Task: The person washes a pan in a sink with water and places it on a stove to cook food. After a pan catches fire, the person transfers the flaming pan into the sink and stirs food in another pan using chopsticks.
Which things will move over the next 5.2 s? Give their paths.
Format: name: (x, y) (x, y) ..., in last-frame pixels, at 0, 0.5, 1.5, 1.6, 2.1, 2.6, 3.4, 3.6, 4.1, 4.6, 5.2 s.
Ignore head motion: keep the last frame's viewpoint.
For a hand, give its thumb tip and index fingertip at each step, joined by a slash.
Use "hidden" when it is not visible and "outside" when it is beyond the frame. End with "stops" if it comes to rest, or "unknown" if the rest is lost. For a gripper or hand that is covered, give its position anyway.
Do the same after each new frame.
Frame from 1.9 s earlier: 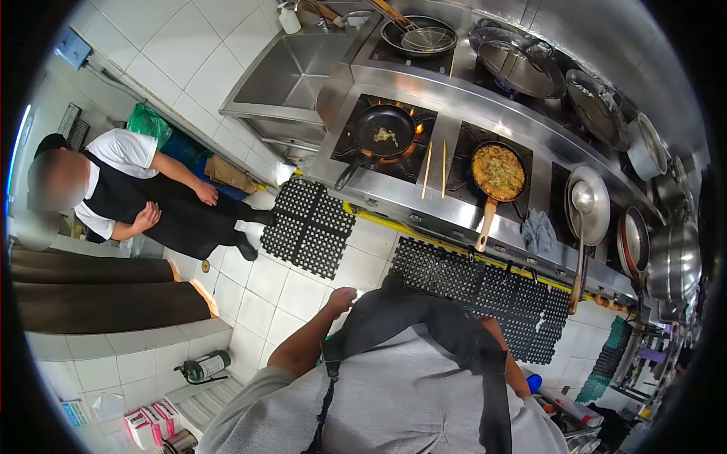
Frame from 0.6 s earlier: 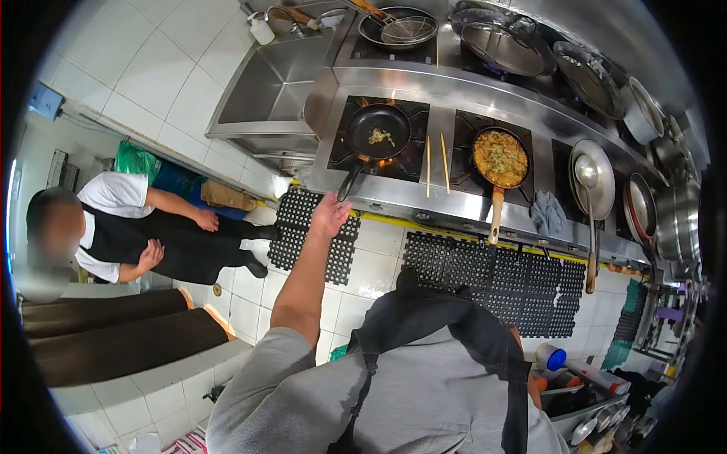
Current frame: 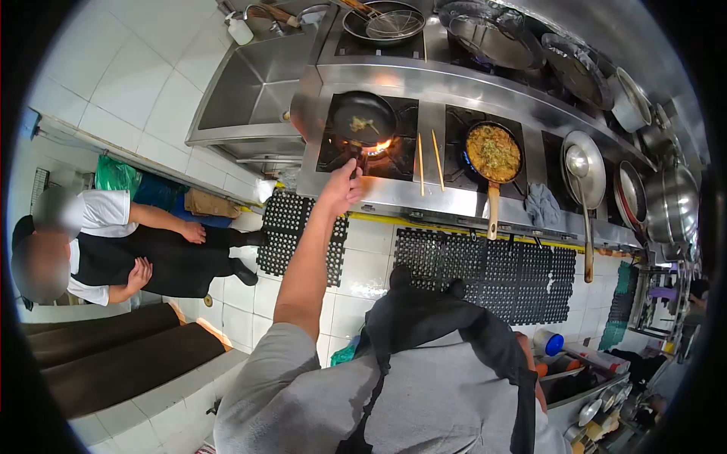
wooden-handled frying pan with omelette: (493, 153) (493, 153) (493, 153) (493, 153) (493, 153) (493, 153) (493, 153) (493, 153) (493, 153) (493, 153) (509, 132)
left hand: (352, 162)/(360, 172) (347, 193)/(334, 190) (353, 189)/(338, 182) (350, 190)/(335, 181) (367, 227)/(354, 223) (369, 209)/(365, 208) (369, 210)/(367, 207) (373, 209)/(368, 209) (353, 289)/(351, 288) (327, 345)/(326, 344) (339, 324)/(336, 319)
right hand: (510, 337)/(507, 339) (510, 338)/(508, 337) (512, 331)/(509, 334) (510, 330)/(508, 332) (504, 337)/(501, 339) (483, 357)/(479, 359) (481, 360)/(476, 361) (480, 358)/(475, 359) (505, 254)/(493, 260) (496, 198)/(486, 205) (520, 182)/(516, 194)

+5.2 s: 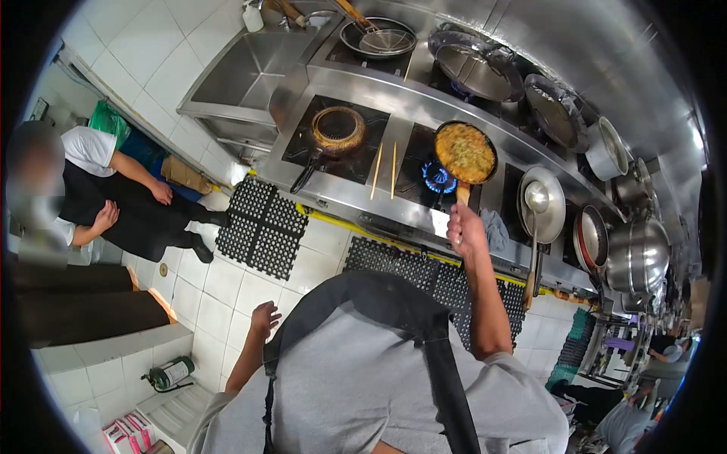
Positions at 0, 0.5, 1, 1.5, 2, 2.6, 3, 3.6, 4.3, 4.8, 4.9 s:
wooden-handled frying pan with omelette: (465, 153) (449, 170) (451, 174) (450, 173) (371, 86) (251, 52) (251, 52) outside (234, 55) (338, 60) (382, 89)
left hand: (273, 306)/(273, 302) (264, 323)/(266, 322) (259, 317)/(261, 317) (266, 302)/(266, 301) (251, 296)/(253, 301) (191, 241)/(195, 243) (189, 249)/(193, 251) (182, 233)/(186, 237) (183, 239)/(187, 244) (209, 242)/(211, 239) (219, 245)/(220, 244)
right hand: (461, 198)/(456, 208) (444, 212)/(439, 220) (453, 219)/(433, 225) (445, 218)/(438, 223) (363, 134)/(360, 144) (232, 75)/(233, 81) (233, 71)/(234, 75) (211, 25)/(211, 33) (225, 73)/(224, 81) (302, 108)/(306, 115) (343, 137)/(348, 143)

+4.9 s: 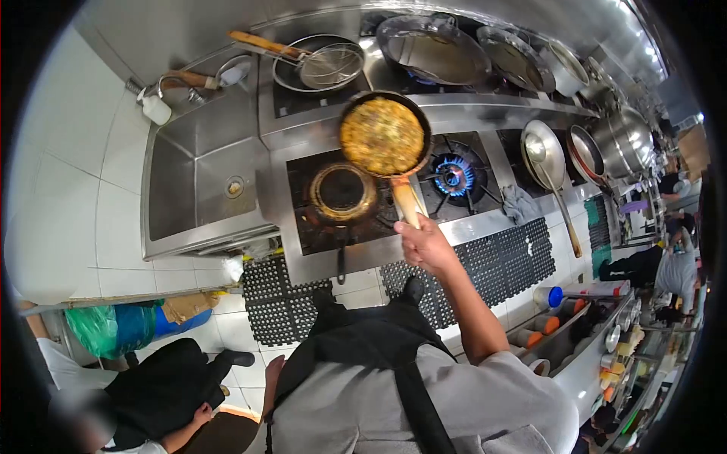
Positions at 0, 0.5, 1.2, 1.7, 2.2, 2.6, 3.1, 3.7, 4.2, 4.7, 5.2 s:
wooden-handled frying pan with omelette: (384, 135) (459, 167) stops
wooden chopstick: (401, 207) (401, 207) (401, 207) (397, 212) (443, 222) (457, 217) (472, 225) (443, 195) (434, 194) (440, 167) (443, 163)
wooden chopstick: (416, 198) (416, 198) (416, 198) (417, 204) (496, 181) (493, 180) (487, 178) (466, 207) (494, 201) (471, 159) (474, 164)
left hand: (286, 359)/(285, 356) (346, 354)/(339, 352) (417, 239)/(406, 239) (417, 240)/(412, 242) (446, 253)/(450, 252) (463, 246)/(467, 247) (468, 249)/(472, 253) (444, 219)/(448, 222) (435, 209)/(435, 213) (445, 171)/(439, 173) (451, 169)/(445, 171)
right hand: (399, 226)/(404, 226) (473, 226)/(476, 229) (460, 224)/(464, 217) (443, 225)/(442, 222) (514, 189)/(512, 186) (511, 187)/(513, 185) (503, 185)/(505, 183) (495, 211)/(489, 211) (511, 205)/(506, 203) (492, 164)/(492, 163) (489, 169)/(489, 167)

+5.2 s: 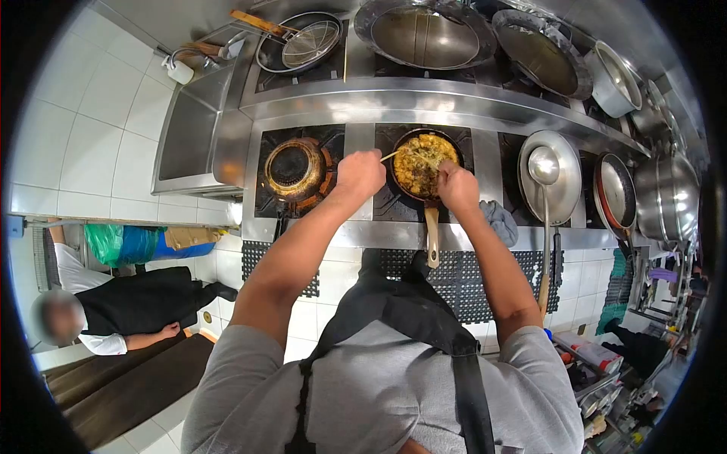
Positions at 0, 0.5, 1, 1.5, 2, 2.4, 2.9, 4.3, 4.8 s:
wooden chopstick: (386, 158) (388, 171) (393, 172) (427, 172) (421, 147) (406, 149) (420, 176) (401, 169) (400, 188)
wooden chopstick: (435, 166) (422, 178) (447, 191) (472, 175) (462, 159) (443, 159) (468, 183) (457, 183) (458, 173)
left hand: (377, 166)/(373, 167) (378, 179)/(374, 178) (385, 177)/(380, 179) (419, 174)/(413, 174) (414, 153)/(407, 155) (397, 155)/(392, 156) (414, 183)/(409, 184) (394, 176)/(389, 178) (392, 200)/(390, 203)
right hand: (442, 176)/(444, 173) (444, 189)/(445, 186) (466, 199)/(464, 195) (489, 185)/(489, 183) (476, 170)/(476, 168) (461, 169)/(460, 168) (484, 192)/(484, 190) (474, 190)/(472, 187) (481, 190)/(479, 185)

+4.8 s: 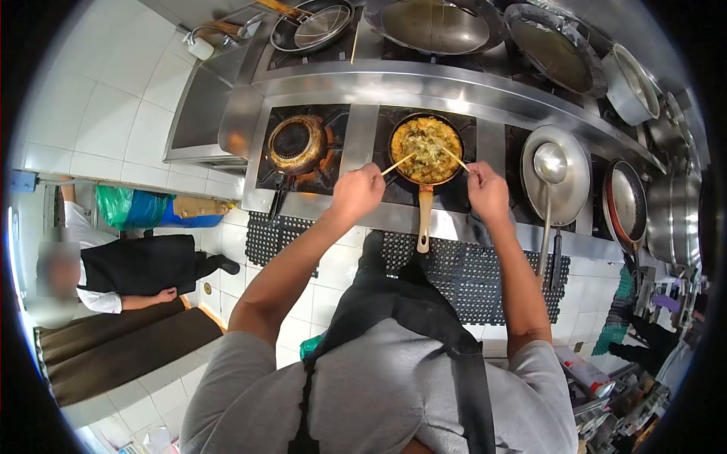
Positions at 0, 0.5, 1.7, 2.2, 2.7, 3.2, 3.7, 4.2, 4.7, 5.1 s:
wooden chopstick: (393, 167) (359, 184) (335, 187) (354, 173) (358, 187) stops
wooden chopstick: (454, 158) (407, 183) (338, 181) (356, 168) (360, 181) stops
left hand: (380, 175)/(378, 179) (361, 205)/(359, 210) (306, 319)/(307, 318) (303, 367)/(306, 371) (289, 275)/(285, 272) (279, 210)/(269, 210) (278, 217)/(277, 232) (275, 206)/(284, 226) (305, 322)/(301, 323) (291, 311)/(293, 312)
right hand: (474, 174)/(473, 169) (432, 213)/(426, 199) (320, 247)/(321, 233) (334, 235)/(338, 208) (446, 323)/(450, 321) (464, 370)/(464, 369) (458, 354)/(458, 352) (461, 363)/(461, 362) (438, 335)/(438, 335) (405, 307)/(410, 303)

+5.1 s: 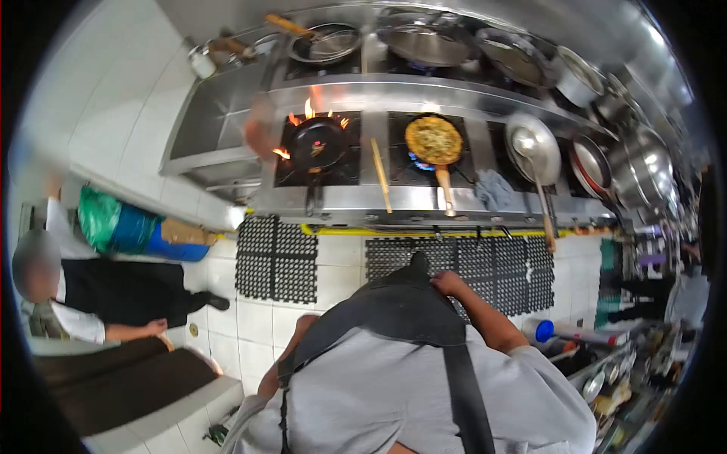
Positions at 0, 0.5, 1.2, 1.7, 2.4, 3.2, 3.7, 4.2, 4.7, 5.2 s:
left hand: (314, 319)/(314, 321) (340, 304)/(342, 302) (335, 308)/(335, 309) (321, 265)/(331, 268) (301, 185)/(311, 189) (314, 191)/(307, 191) (317, 178)/(317, 194) (312, 190)/(303, 199) (300, 200)/(283, 191) (336, 300)/(337, 303)
right hand: (433, 287)/(436, 284) (448, 300)/(453, 301) (450, 304)/(455, 305) (453, 311)/(458, 312) (464, 313)/(468, 314) (471, 318)/(473, 318) (468, 310)/(471, 311) (471, 308)/(474, 308) (475, 324)/(477, 322) (452, 316)/(457, 316)

